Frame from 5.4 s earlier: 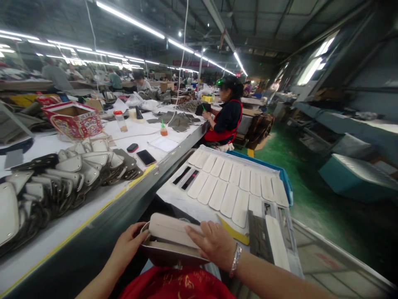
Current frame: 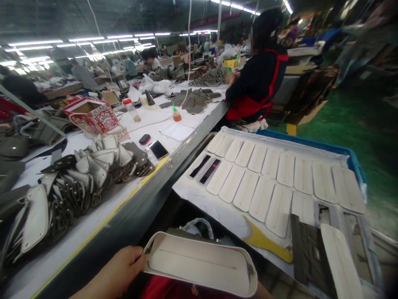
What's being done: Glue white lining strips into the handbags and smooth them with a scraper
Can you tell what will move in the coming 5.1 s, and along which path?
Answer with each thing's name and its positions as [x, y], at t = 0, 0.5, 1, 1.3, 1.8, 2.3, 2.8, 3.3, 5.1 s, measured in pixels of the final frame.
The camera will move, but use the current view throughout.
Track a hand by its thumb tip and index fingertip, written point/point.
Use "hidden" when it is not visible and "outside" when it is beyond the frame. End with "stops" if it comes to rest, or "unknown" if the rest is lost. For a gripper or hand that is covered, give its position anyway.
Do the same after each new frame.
grey-brown handbag: [199, 267] [190, 268] [194, 261] [195, 263] [197, 263] [196, 267] [196, 265] [195, 267] [189, 272]
white lining strip with grey divider: [199, 264] [190, 263] [194, 260] [195, 261] [197, 261] [196, 265] [196, 263] [195, 264] [194, 271]

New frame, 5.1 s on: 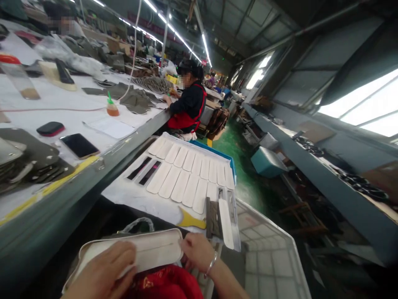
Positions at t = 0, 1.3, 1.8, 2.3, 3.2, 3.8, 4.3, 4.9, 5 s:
grey-brown handbag: [131, 259] [131, 256] [131, 254] [131, 255] [135, 262] [130, 255] [124, 254] [128, 253] [132, 253]
white lining strip with grey divider: [136, 256] [131, 254] [131, 254] [131, 253] [140, 264] [130, 259] [124, 259] [128, 258] [132, 259]
left hand: [141, 273]/[148, 261] [88, 251]/[79, 264] unknown
right hand: [180, 239]/[183, 255] [172, 240]/[174, 236] [174, 241]/[171, 233] [176, 239]/[174, 219] [170, 237]/[172, 239] [158, 236]/[151, 233] [123, 238]/[114, 237] [143, 238]/[140, 230] [154, 238]/[150, 225]

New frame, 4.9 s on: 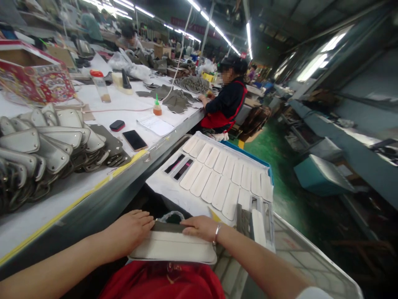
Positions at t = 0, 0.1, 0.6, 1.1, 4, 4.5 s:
grey-brown handbag: [171, 243] [175, 244] [171, 253] [170, 251] [168, 236] hidden
white lining strip with grey divider: [171, 247] [175, 250] [171, 249] [169, 248] [168, 238] hidden
left hand: [146, 234]/[155, 228] [157, 241]/[165, 235] [190, 263]/[190, 268] [193, 258]/[191, 258] [130, 245]/[138, 223] unknown
right hand: [184, 233]/[179, 224] [195, 237]/[190, 222] [212, 270]/[209, 272] [208, 261]/[214, 268] unknown

